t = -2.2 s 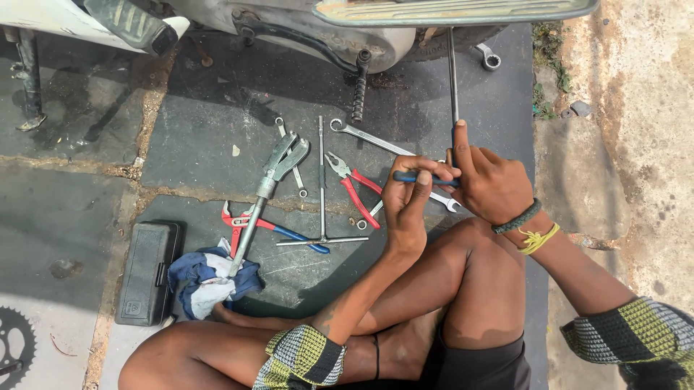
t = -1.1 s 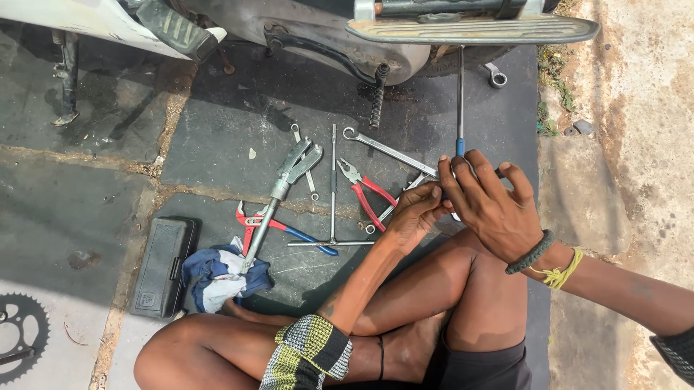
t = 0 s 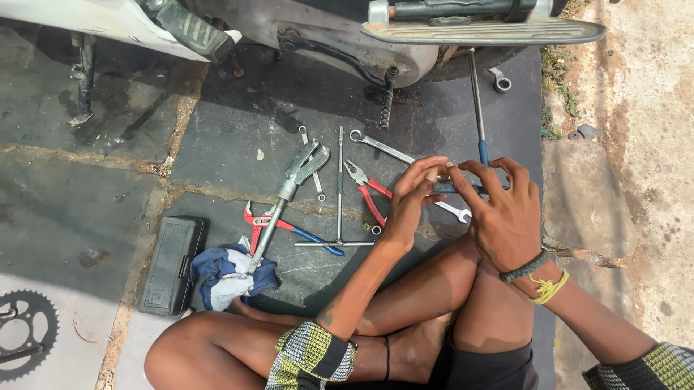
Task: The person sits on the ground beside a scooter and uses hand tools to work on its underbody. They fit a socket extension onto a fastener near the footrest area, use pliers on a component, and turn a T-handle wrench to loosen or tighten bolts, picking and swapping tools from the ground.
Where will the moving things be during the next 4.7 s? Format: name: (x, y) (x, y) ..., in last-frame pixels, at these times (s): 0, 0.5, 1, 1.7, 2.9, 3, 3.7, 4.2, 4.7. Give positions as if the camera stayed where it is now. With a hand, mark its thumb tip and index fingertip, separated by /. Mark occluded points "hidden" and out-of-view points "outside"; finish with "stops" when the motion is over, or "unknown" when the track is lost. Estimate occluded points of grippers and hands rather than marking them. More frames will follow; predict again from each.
blue T-handle socket wrench: (483, 153) (470, 157) (477, 143) (477, 142) (454, 141) (455, 140) (471, 137) (453, 146) (455, 145)
left hand: (441, 181)/(449, 160) (439, 189)/(444, 186) (448, 185)/(470, 185) (458, 188)/(456, 169) (452, 185)/(453, 188) (454, 186)/(451, 187) (441, 168)/(416, 133) (455, 186)/(447, 169) (451, 182)/(444, 164)
right hand: (479, 204)/(451, 163) (461, 203)/(467, 171) (468, 182)/(487, 152) (493, 189)/(472, 164) (461, 184)/(506, 137) (478, 185)/(492, 147) (462, 180)/(466, 180) (429, 193)/(429, 202) (473, 188)/(479, 161)

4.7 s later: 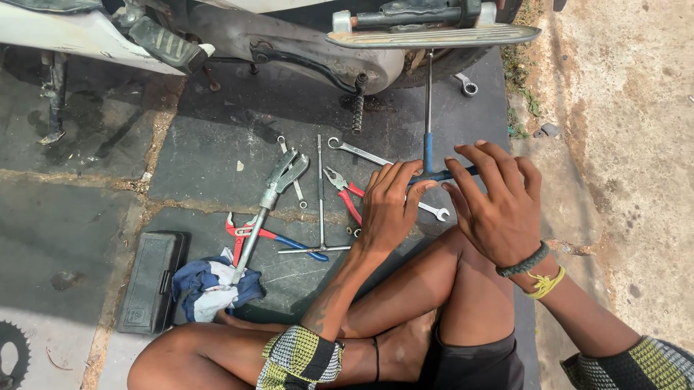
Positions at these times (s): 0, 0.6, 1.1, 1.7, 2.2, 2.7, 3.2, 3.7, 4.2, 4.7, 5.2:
blue T-handle socket wrench: (428, 144) (414, 135) (392, 126) (426, 147) (434, 137) (423, 154) (411, 153) (446, 153) (438, 155) (435, 153) (452, 151)
left hand: (428, 181)/(420, 163) (427, 174)/(409, 144) (377, 167)/(395, 130) (406, 163)/(413, 138) (420, 180)/(401, 148) (427, 188)/(428, 188) (421, 183)/(429, 179) (422, 191)/(432, 192) (410, 190)/(422, 189) (414, 193)/(433, 197) (423, 189)/(417, 163)
right hand: (448, 184)/(451, 158) (412, 188)/(412, 181) (434, 212)/(435, 198) (439, 167)/(437, 162) (446, 173)/(445, 169) (428, 200)/(456, 181) (432, 197)/(432, 187) (478, 186)/(481, 170) (470, 187)/(482, 170) (433, 188)/(449, 168) (449, 188)/(441, 167)

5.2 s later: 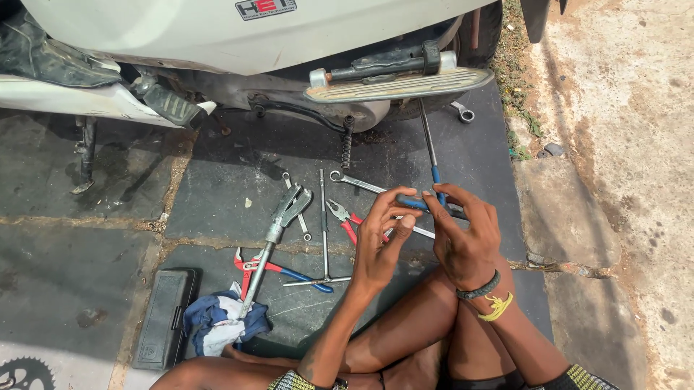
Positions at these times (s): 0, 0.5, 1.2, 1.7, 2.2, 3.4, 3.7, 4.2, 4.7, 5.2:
blue T-handle socket wrench: (437, 175) (431, 160) (472, 164) (454, 146) (441, 145) (451, 162) (453, 163) (434, 174) (436, 173) (442, 169)
left hand: (409, 214)/(406, 188) (391, 202)/(399, 197) (432, 264)/(430, 245) (458, 191)/(451, 162) (447, 186)/(438, 183) (430, 196)/(429, 185) (451, 204)/(453, 194) (395, 259)/(396, 244) (422, 195)/(400, 205) (446, 185)/(440, 169)
right hand: (439, 212)/(426, 192) (452, 215)/(479, 198) (480, 203)/(482, 173) (471, 179)/(456, 152) (471, 172)/(502, 178) (474, 194)/(521, 154) (452, 193)/(458, 172) (432, 208)/(431, 190) (433, 197)/(419, 182) (429, 222)/(443, 205)

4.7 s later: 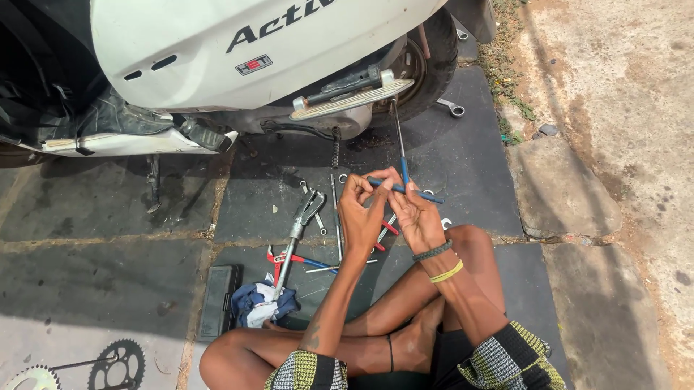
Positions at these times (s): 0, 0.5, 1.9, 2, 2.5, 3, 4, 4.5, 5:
left hand: (387, 182)/(371, 192) (407, 173)/(399, 160) (406, 179)/(392, 135) (393, 183)/(373, 152) (394, 181)/(387, 176) (402, 175)/(384, 138) (401, 184)/(392, 166) (389, 187)/(385, 183) (380, 186)/(372, 182)
right hand: (410, 187)/(399, 177) (402, 206)/(414, 192) (404, 187)/(407, 188) (406, 182)/(399, 180) (411, 206)/(402, 211) (403, 187)/(415, 171) (403, 190)/(407, 179) (416, 182)/(411, 172) (387, 199)/(392, 169)

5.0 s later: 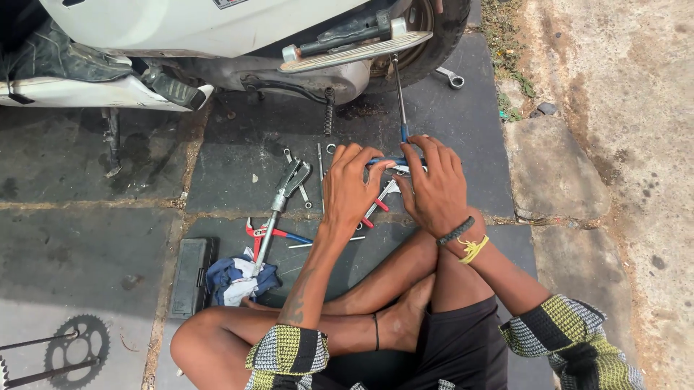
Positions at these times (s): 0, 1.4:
left hand: (389, 162)/(379, 157) (375, 143)/(364, 127)
right hand: (396, 177)/(404, 144) (380, 156)/(397, 132)

